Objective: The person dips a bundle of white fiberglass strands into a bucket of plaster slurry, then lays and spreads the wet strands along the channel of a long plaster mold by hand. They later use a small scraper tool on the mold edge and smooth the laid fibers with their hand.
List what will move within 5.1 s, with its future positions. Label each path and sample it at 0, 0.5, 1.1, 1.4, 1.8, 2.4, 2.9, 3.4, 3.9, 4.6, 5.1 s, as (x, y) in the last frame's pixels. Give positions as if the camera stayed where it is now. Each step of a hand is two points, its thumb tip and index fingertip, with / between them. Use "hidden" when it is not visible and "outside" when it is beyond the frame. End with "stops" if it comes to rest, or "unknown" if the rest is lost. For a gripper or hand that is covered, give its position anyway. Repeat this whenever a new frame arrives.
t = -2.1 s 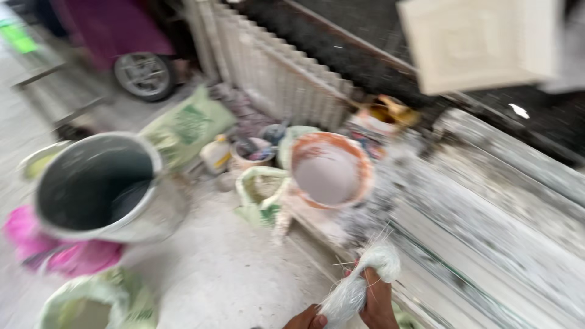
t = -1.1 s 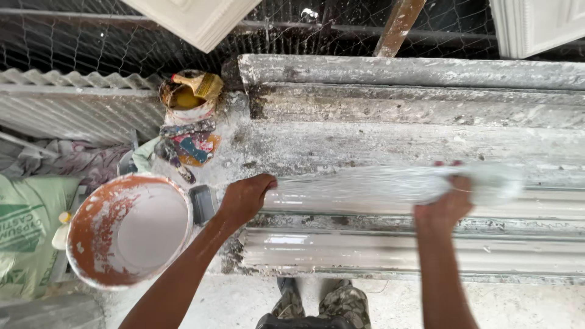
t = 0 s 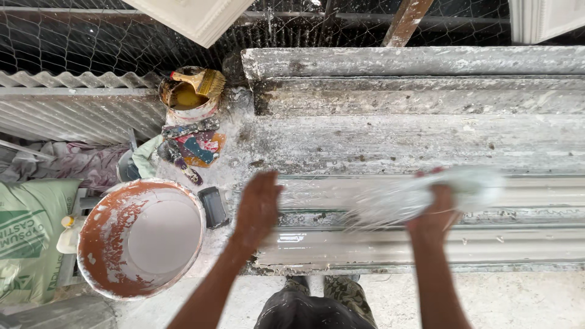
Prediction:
bundle of white fiberglass strands: (434, 193) (555, 180) (563, 173) (477, 190) (527, 187) (532, 205) outside outside outside outside outside
left hand: (281, 189)/(274, 175) (308, 209)/(301, 214) (334, 213)/(318, 206) (409, 215)/(407, 214) (409, 204)/(392, 196) (441, 229)/(430, 216) (467, 232)/(458, 220) (488, 225)/(473, 213) (509, 222)/(487, 214) outside/(578, 242) outside/(583, 239)
right hand: (432, 186)/(446, 171) (567, 171)/(577, 169) (561, 160)/(576, 156) (500, 181)/(483, 169) (538, 177)/(526, 167) (572, 207)/(531, 189) outside outside outside outside outside

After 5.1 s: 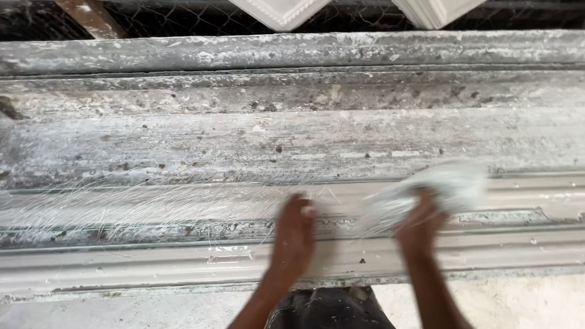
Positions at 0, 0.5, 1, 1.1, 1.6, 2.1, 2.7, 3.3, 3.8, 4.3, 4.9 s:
bundle of white fiberglass strands: (428, 192) (479, 189) (565, 169) (512, 181) (569, 166) outside outside outside outside outside outside
left hand: (308, 215)/(304, 206) (329, 212)/(320, 202) (340, 207)/(328, 196) (392, 209)/(383, 201) (370, 209)/(358, 203) (401, 205)/(394, 206) (430, 208)/(418, 197) (454, 207)/(443, 200) (495, 210)/(489, 205) (533, 207)/(532, 205) (583, 214)/(570, 215)
right hand: (428, 191)/(421, 180) (488, 182)/(501, 173) (569, 165)/(541, 159) (518, 177)/(493, 177) (556, 170)/(542, 164) outside outside outside outside outside outside

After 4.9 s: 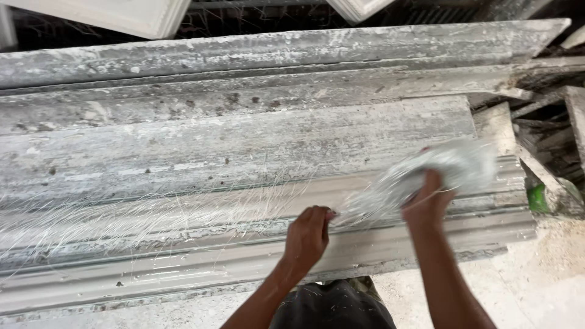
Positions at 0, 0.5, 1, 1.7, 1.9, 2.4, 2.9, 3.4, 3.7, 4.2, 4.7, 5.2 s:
bundle of white fiberglass strands: (425, 178) (403, 191) (470, 170) (549, 164) (549, 162) (516, 172) outside outside outside outside outside outside
left hand: (329, 214)/(328, 215) (356, 216)/(357, 222) (385, 197)/(372, 186) (350, 220)/(333, 224) (346, 219)/(339, 220) (392, 193)/(377, 204) (405, 193)/(398, 196) (447, 199)/(445, 199) (467, 196)/(453, 184) (462, 194)/(445, 184) (486, 186)/(478, 186) (534, 188)/(525, 192)
right hand: (415, 177)/(421, 166) (415, 186)/(409, 175) (452, 170)/(457, 158) (546, 157)/(547, 153) (552, 153)/(547, 146) (518, 164)/(501, 162) outside outside outside/(580, 162) outside outside outside

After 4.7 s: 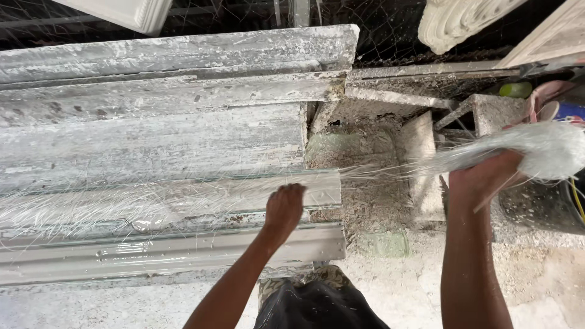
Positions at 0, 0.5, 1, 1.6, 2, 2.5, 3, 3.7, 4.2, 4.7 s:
bundle of white fiberglass strands: (512, 151) (454, 171) (405, 185) (450, 179) (311, 191) (119, 273) outside outside outside outside
left hand: (300, 190)/(299, 190) (334, 193)/(331, 197) (355, 206)/(354, 208) (332, 188)/(323, 168) (266, 237)/(270, 229) (107, 314)/(127, 298) outside outside outside outside
right hand: (503, 141)/(483, 139) (472, 164)/(443, 150) (407, 178)/(406, 170) (461, 168)/(449, 159) (306, 176)/(301, 172) (97, 275)/(95, 264) outside outside outside outside

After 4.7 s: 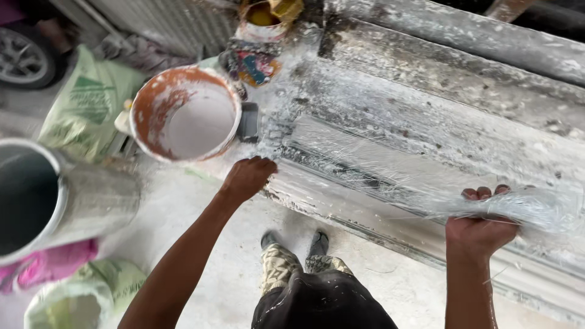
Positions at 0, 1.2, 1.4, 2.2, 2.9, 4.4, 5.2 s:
bundle of white fiberglass strands: (498, 208) (364, 223) (436, 224) (571, 247) outside outside outside
left hand: (269, 173)/(276, 169) (298, 206)/(305, 186) (308, 202)/(311, 205) (323, 211)/(323, 207) (369, 226)/(358, 206) (556, 309)/(537, 292) (508, 274)/(491, 273)
right hand: (523, 198)/(519, 191) (390, 223)/(383, 206) (445, 219)/(436, 204) outside outside outside outside

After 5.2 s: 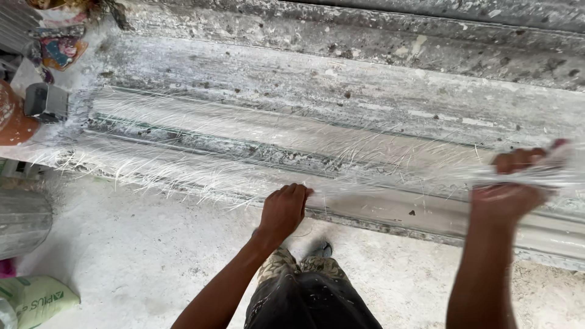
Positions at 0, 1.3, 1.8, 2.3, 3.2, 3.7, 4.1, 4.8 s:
bundle of white fiberglass strands: (526, 175) (325, 174) (22, 229) outside outside outside outside outside
left hand: (304, 195)/(297, 199) (274, 204)/(279, 212) outside/(20, 259) outside outside (2, 220)/outside (1, 227)/(5, 226) outside
right hand: (558, 164)/(555, 143) (316, 156)/(307, 152) outside outside outside (8, 213)/(8, 212) (10, 213)/(11, 212) outside

